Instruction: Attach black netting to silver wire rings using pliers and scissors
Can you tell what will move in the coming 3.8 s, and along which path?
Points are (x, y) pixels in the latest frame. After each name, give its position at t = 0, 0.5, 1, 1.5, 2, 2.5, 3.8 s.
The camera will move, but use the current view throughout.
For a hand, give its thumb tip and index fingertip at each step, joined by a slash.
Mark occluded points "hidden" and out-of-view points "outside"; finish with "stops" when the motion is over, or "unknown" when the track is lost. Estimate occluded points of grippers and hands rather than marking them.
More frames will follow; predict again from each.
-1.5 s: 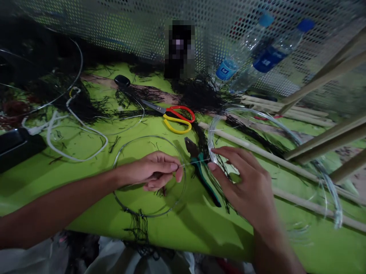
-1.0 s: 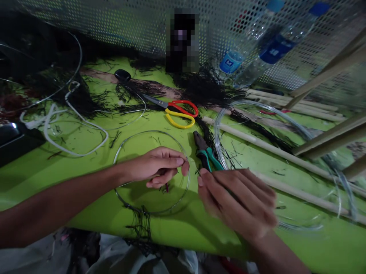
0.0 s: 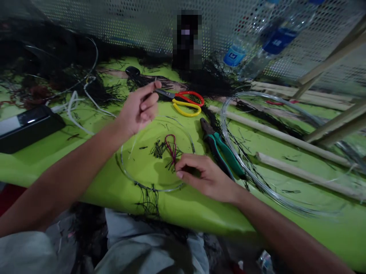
silver wire ring: (157, 155) (157, 155) (157, 155) (157, 155) (157, 156) (172, 141) (170, 139)
black netting: (149, 203) (149, 203) (149, 203) (149, 203) (152, 208) (165, 201) (175, 207)
short thin wire piece: (156, 84) (137, 102) hidden hidden hidden hidden hidden
left hand: (163, 82)/(166, 85) (140, 93)/(135, 94) (135, 113)/(133, 116) (160, 139)/(156, 143) (156, 195)/(153, 195) (175, 165)/(178, 165) (182, 169)/(188, 159)
right hand: (178, 172)/(180, 177) (176, 175)/(178, 180) (176, 177)/(177, 181) (176, 176)/(177, 181) (179, 172)/(180, 178) (208, 173)/(203, 173) (196, 183)/(194, 185)

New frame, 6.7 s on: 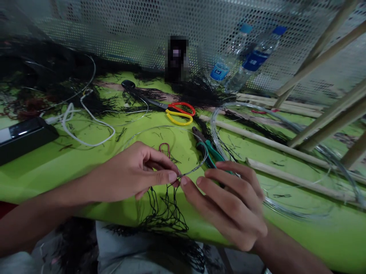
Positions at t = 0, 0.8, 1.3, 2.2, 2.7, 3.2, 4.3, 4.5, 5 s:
left hand: (182, 180)/(179, 179) (177, 171)/(179, 178) (180, 174)/(182, 176) (182, 176)/(179, 179) (179, 173)/(179, 176) (179, 172)/(182, 173) (178, 169)/(174, 182) (178, 170)/(174, 183) (178, 171)/(176, 180)
right hand: (185, 180)/(184, 188) (181, 171)/(181, 173) (182, 165)/(185, 176) (182, 173)/(178, 171) (181, 170)/(179, 177) (179, 177)/(181, 177) (185, 169)/(184, 173) (184, 175)/(181, 178) (174, 181)/(186, 160)

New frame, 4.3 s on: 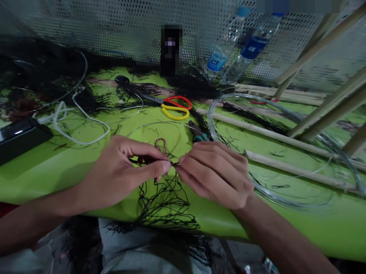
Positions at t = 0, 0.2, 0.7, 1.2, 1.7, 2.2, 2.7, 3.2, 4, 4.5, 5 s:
left hand: (170, 164)/(167, 177) (171, 164)/(167, 178) (171, 165)/(169, 175) (170, 160)/(172, 168) (172, 161)/(174, 169) (173, 165)/(170, 176) (171, 164)/(171, 175) (174, 167)/(180, 160) (169, 167)/(172, 166) (173, 166)/(169, 169) (171, 168)/(166, 173)
right hand: (179, 163)/(177, 168) (178, 169)/(174, 173) (168, 176)/(178, 154) (169, 173)/(186, 169) (186, 162)/(181, 160) (180, 165)/(179, 170) (177, 168)/(178, 167) (179, 161)/(180, 166) (175, 164)/(178, 170) (183, 170)/(176, 168) (182, 177)/(172, 177)

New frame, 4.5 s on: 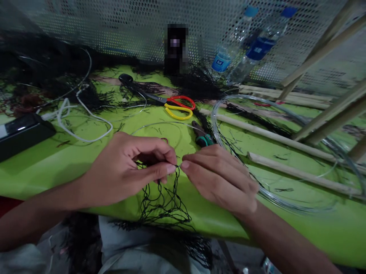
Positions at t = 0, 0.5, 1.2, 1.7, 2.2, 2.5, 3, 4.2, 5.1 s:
silver wire ring: (165, 146) (164, 148) (161, 146) (168, 146) (165, 148) (162, 145) (153, 143) (162, 143) (169, 143)
black netting: (164, 209) (161, 209) (162, 208) (167, 208) (172, 211) (171, 211) (164, 211) (165, 206) (171, 208)
left hand: (178, 166)/(174, 169) (176, 168)/(171, 173) (175, 168)/(172, 173) (175, 168)/(175, 166) (172, 164)/(168, 174) (170, 156)/(161, 173) (167, 154)/(163, 164) (169, 153)/(168, 156) (173, 157)/(169, 163)
right hand: (187, 170)/(181, 167) (186, 177)/(176, 177) (178, 172)/(178, 177) (180, 178)/(174, 179) (182, 172)/(180, 170) (180, 163)/(179, 164) (178, 158)/(172, 160) (177, 159)/(173, 162) (181, 159)/(175, 162)

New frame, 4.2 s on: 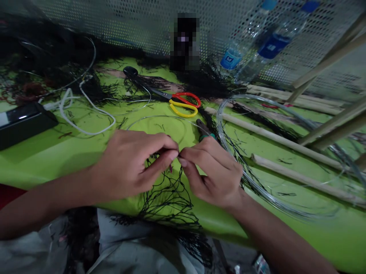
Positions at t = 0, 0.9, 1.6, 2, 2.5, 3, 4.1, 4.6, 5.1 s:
silver wire ring: (167, 139) (174, 139) (177, 142) (168, 140) (165, 141) (167, 139) (163, 137) (163, 131) (160, 132)
green-handled pliers: (207, 134) (207, 134) (207, 134) (207, 134) (207, 134) (207, 134) (207, 134) (212, 145) (221, 133)
left hand: (174, 151)/(172, 154) (178, 154)/(173, 160) (175, 169)/(173, 176) (172, 164)/(164, 168) (169, 163)/(166, 165) (172, 156)/(175, 159) (178, 156)/(171, 163) (170, 152)/(170, 149) (169, 152)/(172, 149)
right hand: (182, 157)/(178, 159) (185, 157)/(179, 160) (183, 164)/(174, 164) (181, 165)/(177, 170) (182, 163)/(179, 170) (182, 160)/(178, 164) (181, 155)/(180, 166) (206, 153)/(222, 155) (220, 141)/(222, 144)

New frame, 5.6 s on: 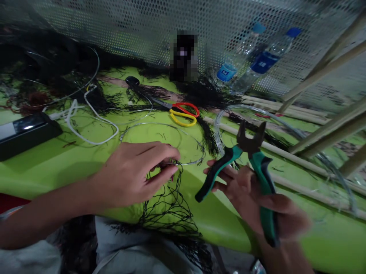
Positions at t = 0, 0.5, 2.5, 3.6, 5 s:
silver wire ring: (162, 145) (167, 134) (171, 136) (169, 129) (155, 109)
black netting: (168, 210) (166, 215) (154, 195) (148, 190) (151, 188)
green-handled pliers: (246, 161) (225, 184) (197, 194) (200, 189) (201, 190)
left hand: (174, 166)/(177, 163) (174, 145)/(180, 146) (176, 145)/(171, 149) (176, 141)/(171, 147) (170, 142)/(171, 137)
right hand: (259, 195)/(243, 192) (211, 200)/(209, 197) (184, 214)/(182, 220) (190, 201)/(191, 213) (190, 211)/(190, 213)

